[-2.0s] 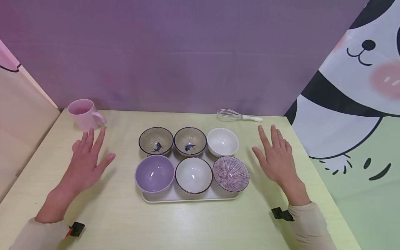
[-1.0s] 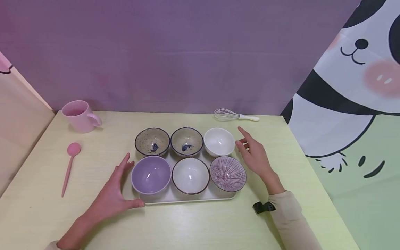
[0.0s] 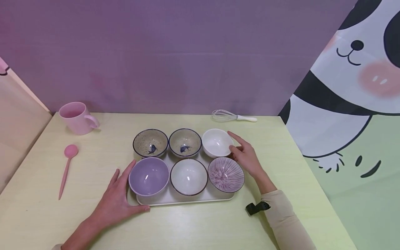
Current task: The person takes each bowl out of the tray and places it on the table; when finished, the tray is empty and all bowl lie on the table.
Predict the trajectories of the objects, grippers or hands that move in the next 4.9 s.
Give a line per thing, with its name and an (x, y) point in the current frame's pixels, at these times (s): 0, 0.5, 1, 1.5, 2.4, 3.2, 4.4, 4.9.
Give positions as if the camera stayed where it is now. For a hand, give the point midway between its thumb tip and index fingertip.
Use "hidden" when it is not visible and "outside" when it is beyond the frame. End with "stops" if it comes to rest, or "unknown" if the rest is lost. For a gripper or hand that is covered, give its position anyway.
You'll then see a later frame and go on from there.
small white bowl: (217, 143) (221, 141) (232, 135) (253, 130) (276, 134) (284, 136) (288, 135) (288, 136)
right hand: (236, 139) (240, 137) (250, 133) (271, 130) (294, 135) (302, 139) (305, 138) (306, 137)

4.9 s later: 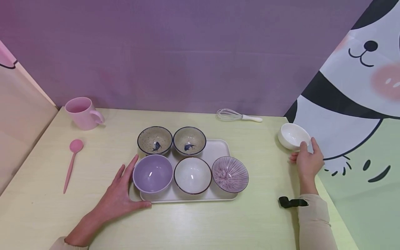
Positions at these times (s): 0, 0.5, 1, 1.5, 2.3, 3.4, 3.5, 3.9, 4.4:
right hand: (312, 139) (304, 137) (286, 139) (268, 148) (250, 162) (247, 165) (247, 165) (248, 165) (250, 164)

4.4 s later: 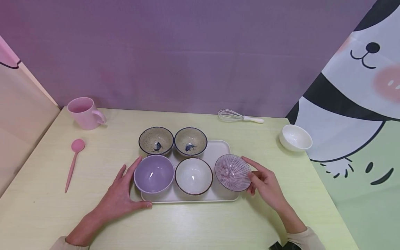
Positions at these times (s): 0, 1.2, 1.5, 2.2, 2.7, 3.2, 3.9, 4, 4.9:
purple striped bowl: (233, 173) (256, 155) (259, 153) (265, 148) (267, 145) (268, 140) (269, 137) stops
right hand: (251, 165) (274, 155) (277, 154) (283, 150) (285, 147) (285, 143) (285, 140) stops

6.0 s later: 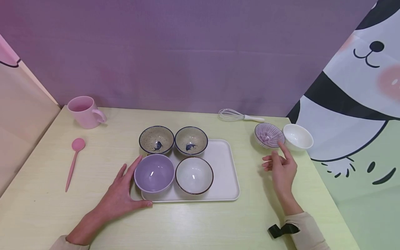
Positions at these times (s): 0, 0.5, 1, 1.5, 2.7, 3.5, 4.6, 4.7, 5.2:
white bowl with brown rim: (194, 176) (194, 176) (194, 176) (194, 176) (194, 176) (202, 173) (241, 161) (244, 161) (253, 161)
right hand: (281, 145) (265, 146) (249, 151) (234, 158) (214, 168) (223, 166) (260, 159) (263, 159) (271, 160)

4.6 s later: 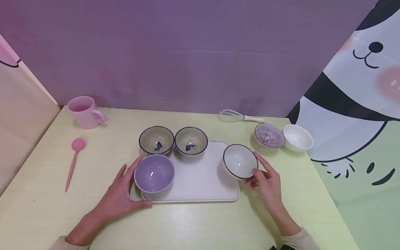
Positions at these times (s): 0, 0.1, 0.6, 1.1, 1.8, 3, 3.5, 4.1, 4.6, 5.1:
white bowl with brown rim: (241, 162) (243, 162) (252, 162) (251, 159) (247, 152) (244, 142) (242, 139) stops
right hand: (260, 160) (263, 160) (271, 161) (270, 158) (264, 152) (260, 144) (257, 140) (255, 139) (249, 151) (249, 154)

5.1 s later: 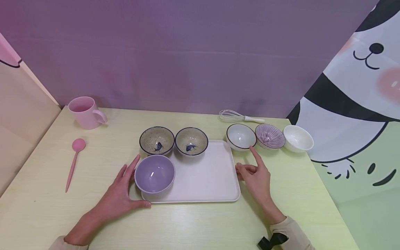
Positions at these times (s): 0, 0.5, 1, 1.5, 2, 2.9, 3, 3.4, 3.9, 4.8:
solid lavender bowl: (154, 174) (154, 174) (154, 174) (154, 174) (154, 174) (154, 174) (154, 174) (151, 175) (151, 175) (174, 170)
right hand: (249, 154) (246, 156) (245, 155) (224, 159) (196, 167) (178, 164) (176, 165) (175, 165) (175, 165) (199, 161)

